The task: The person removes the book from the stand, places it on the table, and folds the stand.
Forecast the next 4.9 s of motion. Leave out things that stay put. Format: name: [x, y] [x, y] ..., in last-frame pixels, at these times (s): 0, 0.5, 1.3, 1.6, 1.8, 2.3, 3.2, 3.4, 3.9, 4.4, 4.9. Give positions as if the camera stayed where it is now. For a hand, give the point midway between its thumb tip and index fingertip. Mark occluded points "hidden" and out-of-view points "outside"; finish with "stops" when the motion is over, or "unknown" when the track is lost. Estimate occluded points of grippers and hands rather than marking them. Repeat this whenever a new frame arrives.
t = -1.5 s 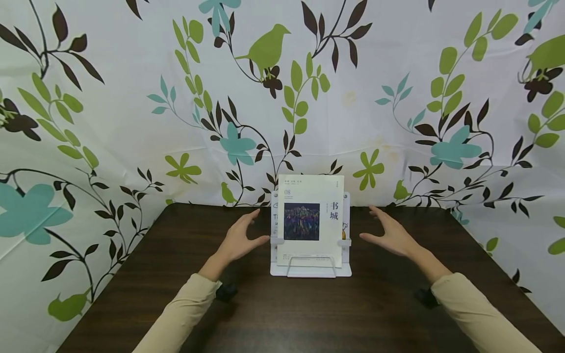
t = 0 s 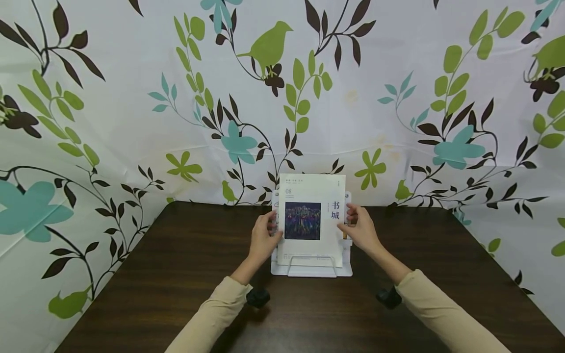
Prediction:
white book with dark cover picture: [312, 220] [312, 220] [311, 221] [311, 221] [312, 221] [312, 220] [313, 207] [314, 202] [315, 193] [318, 195] [329, 207]
left hand: [275, 223] [278, 225] [277, 226] [276, 226] [277, 226] [277, 225] [279, 212] [279, 208] [279, 199] [282, 200] [293, 212]
right hand: [343, 216] [342, 216] [342, 217] [341, 217] [341, 217] [342, 216] [344, 202] [345, 197] [348, 190] [352, 191] [362, 200]

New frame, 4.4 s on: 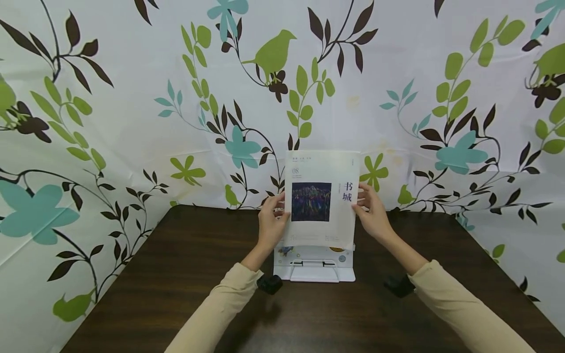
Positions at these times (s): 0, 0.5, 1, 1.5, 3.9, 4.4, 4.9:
white book with dark cover picture: [320, 199] [331, 211] [348, 227] [365, 239] [405, 273] [404, 275] [403, 278]
left hand: [285, 204] [296, 216] [313, 231] [330, 243] [372, 276] [371, 277] [371, 281]
right hand: [354, 195] [365, 204] [381, 219] [398, 229] [432, 266] [431, 268] [432, 271]

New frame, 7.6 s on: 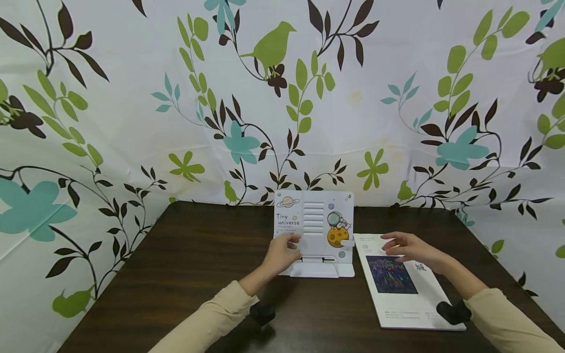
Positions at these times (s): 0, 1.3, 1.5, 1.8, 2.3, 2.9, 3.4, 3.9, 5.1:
white folding book stand with space cartoons: [313, 233] [313, 233] [314, 234] [313, 233] [313, 236] [313, 242] [313, 246] stops
left hand: [299, 249] [273, 230] [273, 230] [274, 231] [273, 236] [274, 251] [278, 261] [283, 269] [270, 220]
right hand: [384, 248] [353, 230] [352, 230] [352, 231] [352, 231] [347, 229] [345, 225] [340, 223] [337, 273]

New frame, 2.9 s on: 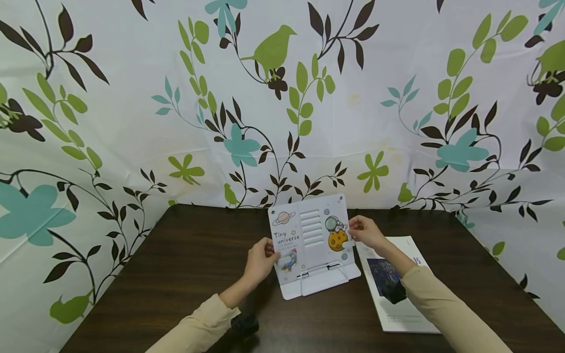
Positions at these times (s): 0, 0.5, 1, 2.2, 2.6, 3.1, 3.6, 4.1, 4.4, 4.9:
left hand: [275, 254] [279, 264] [284, 272] [271, 222] [273, 225] [274, 229] [274, 230] [278, 237] [284, 243] [295, 249]
right hand: [348, 231] [345, 228] [341, 226] [338, 276] [334, 278] [326, 277] [326, 276] [330, 273] [333, 267] [336, 261]

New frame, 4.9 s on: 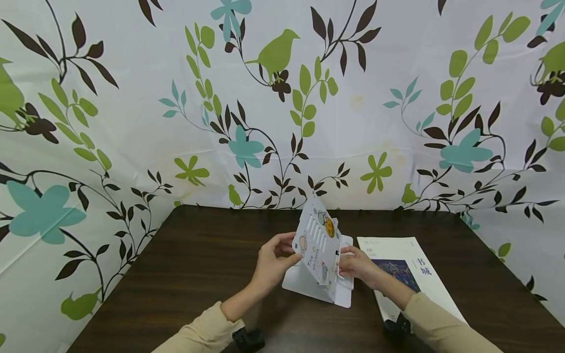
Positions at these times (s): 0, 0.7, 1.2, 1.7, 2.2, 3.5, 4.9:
white folding book stand with space cartoons: [320, 252] [328, 254] [329, 254] [329, 255] [327, 254] [327, 255] [336, 257]
left hand: [298, 249] [314, 255] [315, 257] [307, 265] [297, 261] [304, 274] [306, 274]
right hand: [339, 261] [344, 259] [344, 259] [341, 251] [325, 259] [326, 266] [343, 263]

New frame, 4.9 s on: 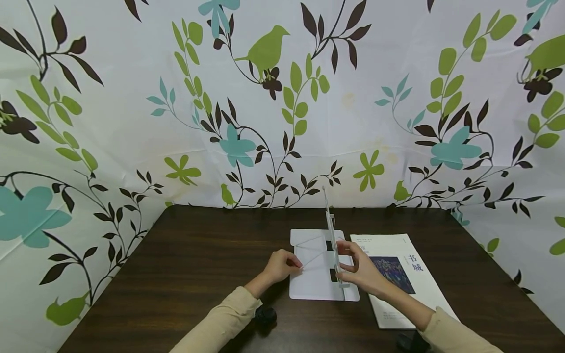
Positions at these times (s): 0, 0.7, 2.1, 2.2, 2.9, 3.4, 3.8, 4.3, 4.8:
white folding book stand with space cartoons: [329, 255] [328, 255] [319, 252] [317, 251] [312, 252] [309, 255] [308, 259] stops
left hand: [299, 273] [301, 275] [299, 242] [300, 244] [286, 254] [274, 265] [269, 276] [267, 283] [267, 285]
right hand: [336, 261] [333, 261] [317, 267] [316, 268] [315, 271] [320, 278] [320, 284] [319, 286] [324, 276]

